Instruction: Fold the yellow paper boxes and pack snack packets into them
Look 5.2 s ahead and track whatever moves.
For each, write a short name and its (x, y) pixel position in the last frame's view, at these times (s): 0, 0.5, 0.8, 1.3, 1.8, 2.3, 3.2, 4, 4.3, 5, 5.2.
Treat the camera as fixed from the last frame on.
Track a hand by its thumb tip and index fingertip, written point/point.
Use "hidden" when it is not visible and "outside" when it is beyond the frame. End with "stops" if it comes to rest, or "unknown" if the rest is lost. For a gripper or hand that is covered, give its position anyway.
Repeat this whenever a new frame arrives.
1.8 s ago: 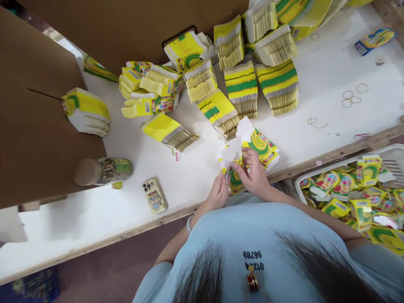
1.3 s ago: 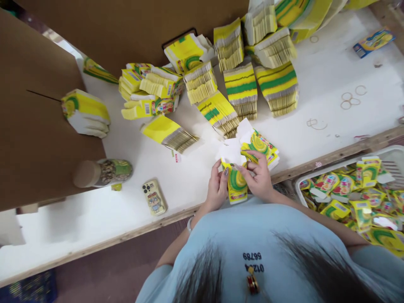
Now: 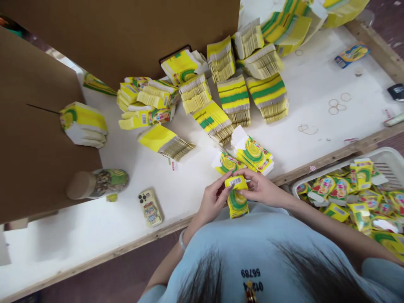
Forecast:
yellow paper box: (237, 195) (246, 193) hidden hidden hidden hidden hidden hidden hidden hidden hidden
yellow paper box: (227, 163) (227, 163) (228, 166) (217, 169) (235, 168) (229, 172) (238, 193) hidden hidden hidden hidden
yellow paper box: hidden hidden hidden hidden hidden hidden (227, 161) (230, 167) (222, 168) (230, 168) (231, 175)
left hand: (230, 187)/(233, 175) (232, 185)/(228, 168) (215, 152)/(208, 155) (197, 166)/(205, 163) (239, 192)/(236, 163) (220, 171)/(211, 156) (229, 181)/(233, 169) (213, 154)/(211, 160) (202, 168)/(208, 176) unknown
right hand: (237, 193)/(231, 178) (256, 183)/(248, 174) unknown

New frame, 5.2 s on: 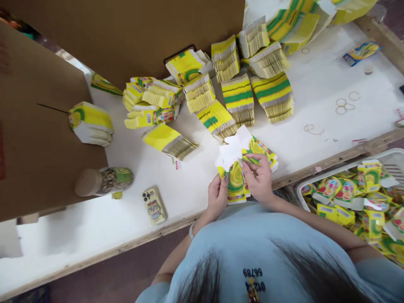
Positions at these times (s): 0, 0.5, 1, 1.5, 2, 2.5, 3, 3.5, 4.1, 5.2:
yellow paper box: (235, 174) (236, 176) (240, 179) (242, 194) (241, 195) (241, 198) hidden hidden hidden hidden
yellow paper box: hidden hidden hidden (233, 163) (233, 163) (233, 163) (237, 170) (234, 170) (257, 168) (278, 206)
left hand: (226, 178)/(234, 177) (243, 192)/(247, 170) (236, 182)/(239, 169) (234, 193)/(235, 181) (231, 185)/(236, 178) (229, 187)/(233, 180) (222, 155)/(213, 146) (226, 157)/(218, 151) (218, 147)/(217, 134) (227, 178)/(227, 160)
right hand: (239, 165)/(242, 159) (239, 170)/(234, 163) (244, 168)/(240, 166) (246, 181)/(238, 183) (241, 196)/(235, 175) (241, 190)/(231, 181) (353, 171)/(361, 170) (239, 170)/(233, 162) (268, 183)/(266, 172) (239, 182)/(244, 166)

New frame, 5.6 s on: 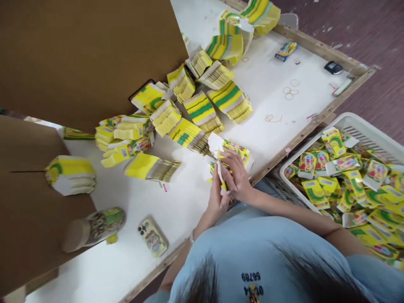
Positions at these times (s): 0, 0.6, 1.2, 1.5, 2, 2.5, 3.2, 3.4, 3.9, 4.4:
yellow paper box: (221, 174) (235, 185) (238, 192) (236, 193) (236, 194) hidden hidden hidden hidden hidden
yellow paper box: hidden hidden (219, 170) (219, 170) (219, 170) (221, 175) (229, 168) (231, 172) (237, 185) (241, 197)
left hand: (228, 189)/(220, 165) (228, 189)/(224, 174) (230, 182)/(233, 173) (228, 183)/(231, 171) (226, 184)/(230, 171) (205, 163)/(198, 165) (228, 200)/(213, 162) (236, 192)/(234, 168) (231, 194)/(220, 171) (229, 185)/(236, 175)
right hand: (223, 168)/(217, 164) (236, 178)/(234, 178) (237, 190)/(231, 177) (237, 193)/(232, 178) (237, 192)/(229, 182) (324, 155)/(329, 144) (229, 170)/(220, 162) (234, 164)/(226, 161) (240, 180)/(240, 172) (245, 198)/(237, 182)

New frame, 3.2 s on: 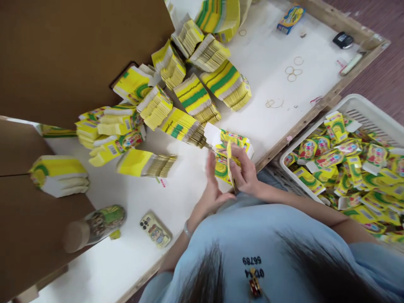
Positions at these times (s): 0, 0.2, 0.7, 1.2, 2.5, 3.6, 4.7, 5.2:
yellow paper box: (230, 164) (231, 167) (237, 180) (242, 192) hidden hidden hidden hidden
yellow paper box: hidden hidden hidden (221, 166) (225, 170) (234, 169) (237, 192) (236, 189)
left hand: (229, 197)/(211, 157) (237, 187)/(233, 161) (232, 188)/(219, 165) (229, 180)/(236, 168) (204, 165)/(209, 169) (239, 185)/(231, 156) (223, 181)/(222, 159) (224, 180)/(227, 164)
right hand: (229, 165)/(219, 157) (235, 158)/(225, 155) (241, 175)/(240, 166) (247, 193)/(237, 176) (232, 168)/(230, 148) (237, 164)/(227, 156) (242, 186)/(234, 178) (237, 188)/(227, 175)

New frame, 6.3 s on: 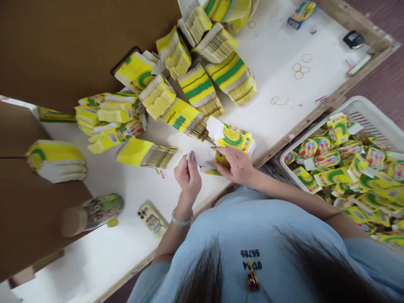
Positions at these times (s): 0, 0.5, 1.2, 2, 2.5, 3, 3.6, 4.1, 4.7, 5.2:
yellow paper box: (215, 162) (227, 160) (237, 180) (237, 183) (238, 182) (281, 162) hidden hidden hidden hidden
yellow paper box: hidden hidden (220, 154) (220, 154) (220, 154) (220, 154) (216, 159) (218, 160) (227, 159) (238, 181)
left hand: (194, 159)/(199, 158) (229, 168)/(232, 151) (232, 175)/(229, 162) (229, 171)/(234, 159) (227, 169)/(233, 158) (213, 150)/(201, 144) (193, 151)/(194, 148) (196, 155)/(204, 156) (223, 168)/(228, 157) (228, 178)/(232, 168)
right hand: (213, 162)/(209, 147) (237, 150)/(227, 145) (243, 164)/(234, 170) (236, 182)/(229, 167) (236, 182)/(229, 164) (285, 151)/(278, 147) (231, 154)/(225, 141) (214, 159)/(210, 145) (231, 152)/(227, 143) (240, 165)/(236, 170)

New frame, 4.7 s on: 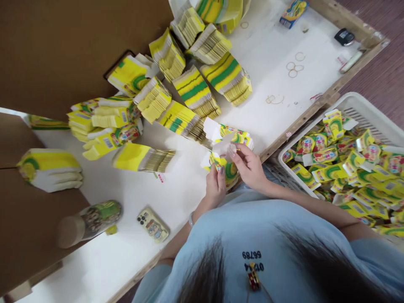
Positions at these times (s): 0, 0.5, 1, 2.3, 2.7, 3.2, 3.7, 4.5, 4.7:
yellow paper box: (226, 162) (238, 183) (238, 184) (333, 169) stops
yellow paper box: hidden (215, 161) (215, 161) (213, 164) (223, 163) (231, 168) (235, 175) (239, 183) (240, 183)
left hand: (223, 171)/(227, 159) (228, 180)/(231, 170) (228, 173)/(231, 160) (206, 172)/(203, 151) (224, 168)/(223, 153) (225, 170)/(232, 167) (231, 170)/(230, 157) (230, 174)/(232, 166) (225, 170)/(229, 155)
right hand: (229, 154)/(226, 145) (239, 167)/(236, 172) (237, 182)/(231, 166) (215, 166)/(209, 154) (230, 152)/(221, 151) (234, 162)/(237, 148) (237, 161)/(243, 149) (241, 166)/(235, 164) (242, 171)/(234, 161)

